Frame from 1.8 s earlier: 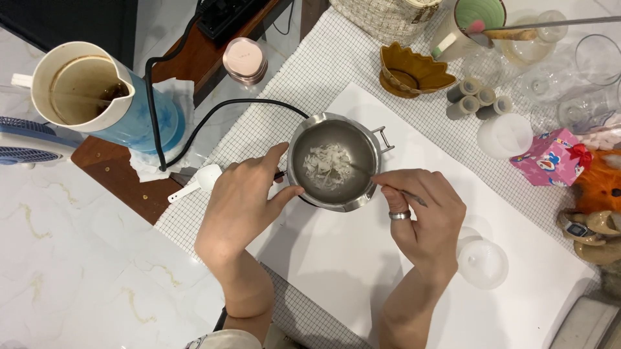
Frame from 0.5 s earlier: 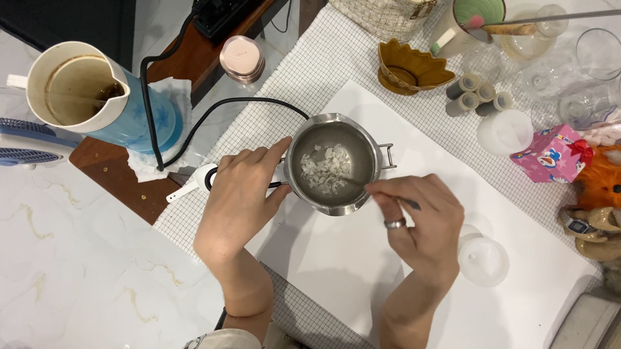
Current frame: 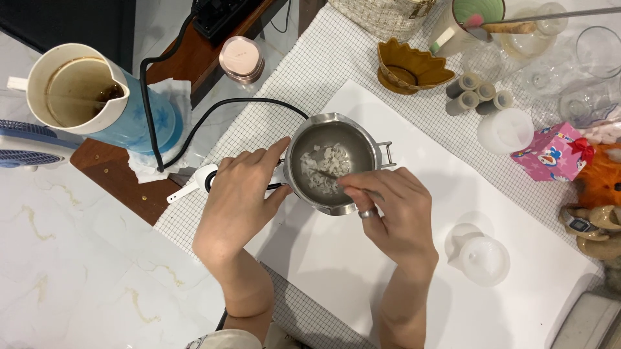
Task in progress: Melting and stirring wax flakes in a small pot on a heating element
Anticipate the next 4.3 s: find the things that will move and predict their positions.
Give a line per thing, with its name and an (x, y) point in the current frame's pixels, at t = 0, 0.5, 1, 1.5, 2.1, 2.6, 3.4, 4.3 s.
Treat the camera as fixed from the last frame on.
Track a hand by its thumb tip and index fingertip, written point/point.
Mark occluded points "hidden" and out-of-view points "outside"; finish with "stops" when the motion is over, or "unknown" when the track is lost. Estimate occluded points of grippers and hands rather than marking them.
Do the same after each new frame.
thin metal stirring spoon: (350, 183) (361, 183) (361, 165) (367, 172) (378, 173) (385, 168) (386, 171) (371, 182)
right hand: (351, 183)/(343, 185) (366, 183)/(354, 185) (367, 171)/(357, 172) (375, 171)/(364, 173) (382, 171)/(372, 177) (390, 166)/(379, 173) (389, 168)/(376, 174) (374, 175)/(364, 185)

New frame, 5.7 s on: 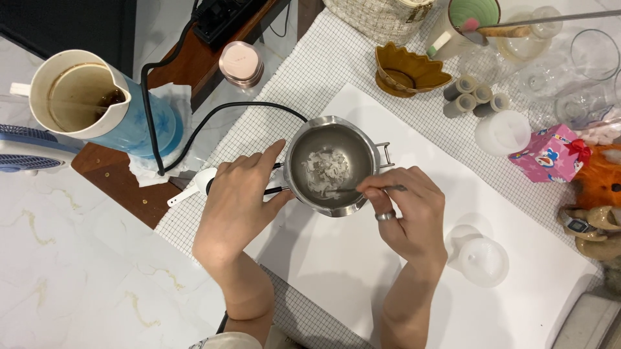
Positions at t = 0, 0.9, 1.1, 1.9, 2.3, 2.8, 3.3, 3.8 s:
thin metal stirring spoon: (366, 189) (386, 170) (384, 176) (390, 175) (375, 186) (377, 170) (384, 183) (383, 182)
right hand: (368, 183)/(360, 190) (386, 167)/(378, 172) (387, 171)/(378, 177) (390, 173)/(380, 175) (376, 180)/(371, 186) (380, 167)/(370, 172) (386, 173)/(377, 185) (381, 175)/(376, 182)

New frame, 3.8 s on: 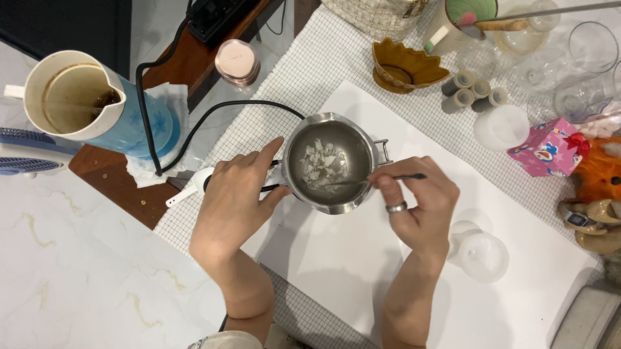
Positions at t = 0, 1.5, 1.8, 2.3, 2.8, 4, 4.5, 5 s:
thin metal stirring spoon: (377, 180) (357, 177) (391, 167) (378, 177) (369, 187) (383, 187) (387, 181) (386, 169)
right hand: (375, 173)/(370, 180) (355, 174)/(350, 181) (392, 163)/(387, 177) (378, 173)/(367, 177) (368, 178)/(355, 189) (383, 181)/(375, 191) (387, 175)/(381, 189) (391, 172)/(379, 180)

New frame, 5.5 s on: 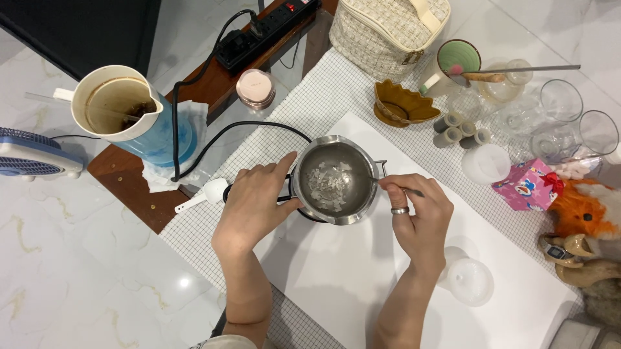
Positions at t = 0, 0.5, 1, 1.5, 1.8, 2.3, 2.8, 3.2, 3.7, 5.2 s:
thin metal stirring spoon: (389, 183) (393, 182) (394, 184) (385, 186) (385, 198) (368, 189) (357, 183) (375, 186) (377, 185) (367, 181)
left hand: (296, 205)/(293, 157) (296, 205)/(294, 158) (296, 206)/(294, 156) (295, 205)/(292, 156) (295, 205)/(292, 156) (292, 186)/(290, 144) (299, 186)/(295, 149) (318, 221)/(297, 145) (317, 200)/(300, 147) (313, 191)/(296, 147)
right hand: (393, 180)/(383, 189) (398, 179)/(388, 188) (396, 180)/(386, 191) (383, 182)/(374, 191) (384, 192)/(375, 202) (374, 185)/(361, 191) (365, 182)/(353, 186) (381, 184)/(371, 192) (382, 183)/(372, 189) (371, 183)/(362, 188)

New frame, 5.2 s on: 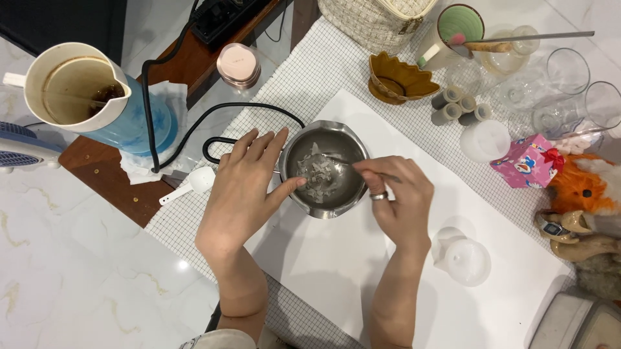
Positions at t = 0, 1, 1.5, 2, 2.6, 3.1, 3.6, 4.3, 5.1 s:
thin metal stirring spoon: (363, 168) (372, 173) (376, 167) (371, 175) (380, 178) (371, 171) (368, 170) (365, 178) (350, 177)
left hand: (305, 180)/(285, 131) (305, 178)/(285, 131) (305, 179)/(286, 131) (304, 178)/(286, 131) (306, 171)/(290, 125) (295, 151)/(305, 149) (296, 146)/(303, 141) stops
right hand: (367, 169)/(358, 174) (378, 170)/(364, 176) (380, 165)/(365, 168) (379, 170)/(366, 176) (383, 172)/(368, 181) (382, 166)/(368, 173) (376, 166)/(365, 175) (370, 173)/(363, 187) (359, 178)/(346, 182)

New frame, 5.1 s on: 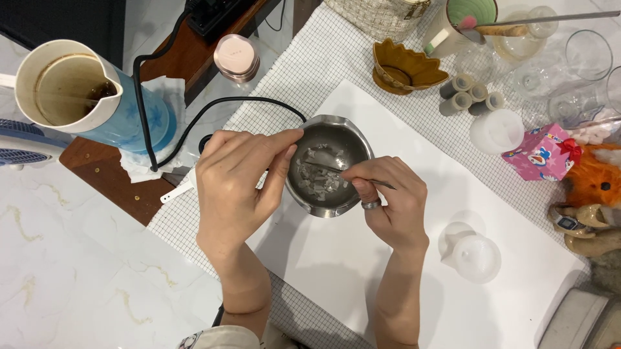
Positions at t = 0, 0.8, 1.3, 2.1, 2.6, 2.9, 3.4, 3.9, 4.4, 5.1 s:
thin metal stirring spoon: (351, 174) (384, 167) (387, 169) (383, 176) (383, 175) (394, 184) (388, 182) (383, 185) (368, 204) (354, 198)
left hand: (287, 142)/(298, 136) (288, 142)/(298, 134) (290, 142)/(299, 136) (277, 145)/(298, 133) (296, 156)/(274, 121) (303, 166)/(290, 146) (300, 161)/(294, 143) (298, 160)/(286, 133) (299, 166)/(295, 140) (300, 164)/(295, 141)
right hand: (360, 176)/(347, 179) (391, 166)/(379, 174) (395, 168)/(385, 174) (390, 172)/(381, 176) (391, 171)/(383, 176) (410, 177)/(396, 190) (402, 177)/(387, 188) (393, 182)/(378, 187) (376, 193)/(373, 210) (359, 195)/(353, 199)

